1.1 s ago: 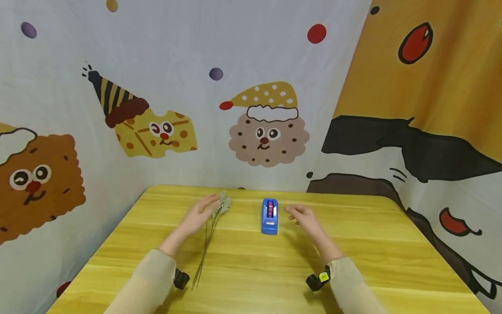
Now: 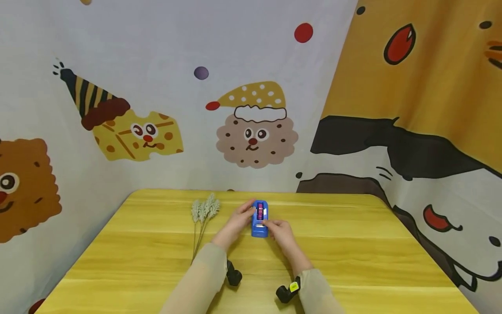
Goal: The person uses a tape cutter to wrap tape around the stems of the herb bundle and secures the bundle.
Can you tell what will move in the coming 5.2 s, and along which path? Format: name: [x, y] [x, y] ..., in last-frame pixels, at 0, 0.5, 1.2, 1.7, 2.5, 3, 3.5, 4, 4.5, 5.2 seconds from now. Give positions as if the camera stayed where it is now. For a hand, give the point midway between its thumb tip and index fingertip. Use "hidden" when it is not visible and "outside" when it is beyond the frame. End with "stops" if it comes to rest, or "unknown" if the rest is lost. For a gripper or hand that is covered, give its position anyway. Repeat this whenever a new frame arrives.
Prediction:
clear tape strip: hidden hidden hidden hidden hidden [260, 220] [260, 222] [261, 225] [261, 230] [260, 238]
right hand: [265, 224] [265, 225] [261, 224] [260, 223] [261, 221] [261, 221] [261, 226] [262, 232] [262, 239] [262, 250]

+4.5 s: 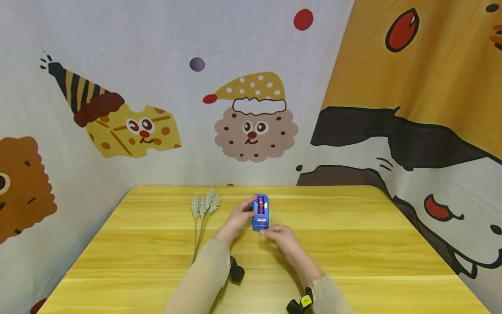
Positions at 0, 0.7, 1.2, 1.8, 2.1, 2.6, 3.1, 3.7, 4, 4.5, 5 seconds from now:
clear tape strip: [262, 225] [262, 233] [263, 236] [263, 237] [264, 237] [263, 239] [263, 239] stops
left hand: [257, 204] [258, 205] [257, 204] [257, 205] [257, 205] [257, 204] [257, 204] [257, 204] [257, 204] [252, 202] [213, 198]
right hand: [263, 234] [264, 245] [264, 249] [265, 251] [265, 252] [265, 254] [265, 255] [263, 258] stops

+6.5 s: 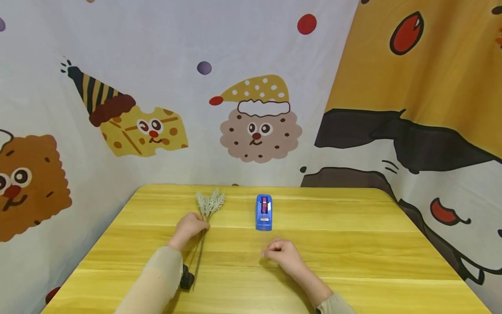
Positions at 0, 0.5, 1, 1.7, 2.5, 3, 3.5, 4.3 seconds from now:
pale green herb bundle: [206, 222] [205, 222] [203, 220] [202, 210] [215, 196] [230, 204] [257, 275] [272, 262]
clear tape strip: [264, 241] [265, 241] [264, 240] [264, 241] [265, 241] [264, 239] [265, 235] [268, 229]
left hand: [204, 228] [204, 229] [206, 226] [204, 207] [216, 204] [219, 222] [228, 270] [247, 266]

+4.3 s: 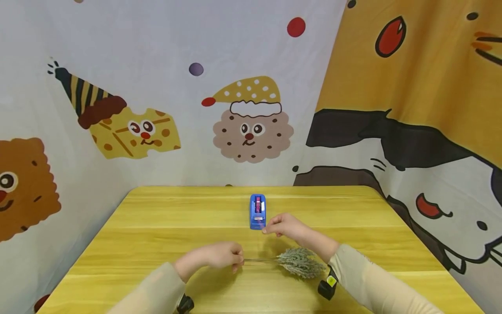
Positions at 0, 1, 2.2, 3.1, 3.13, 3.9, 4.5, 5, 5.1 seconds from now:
pale green herb bundle: [267, 260] [282, 240] stops
clear tape strip: [262, 228] [261, 236] stops
left hand: [242, 264] [255, 246] stops
right hand: [266, 234] [264, 245] [263, 251] [260, 244] [260, 244] [262, 244] [258, 244] [259, 245] [260, 248]

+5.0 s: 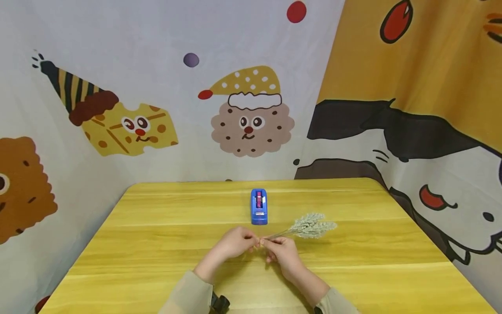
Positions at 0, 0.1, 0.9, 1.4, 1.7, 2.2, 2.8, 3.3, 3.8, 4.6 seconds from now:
right hand: [261, 242] [262, 245] [271, 233] [273, 245] [274, 244] [271, 244] [271, 243] stops

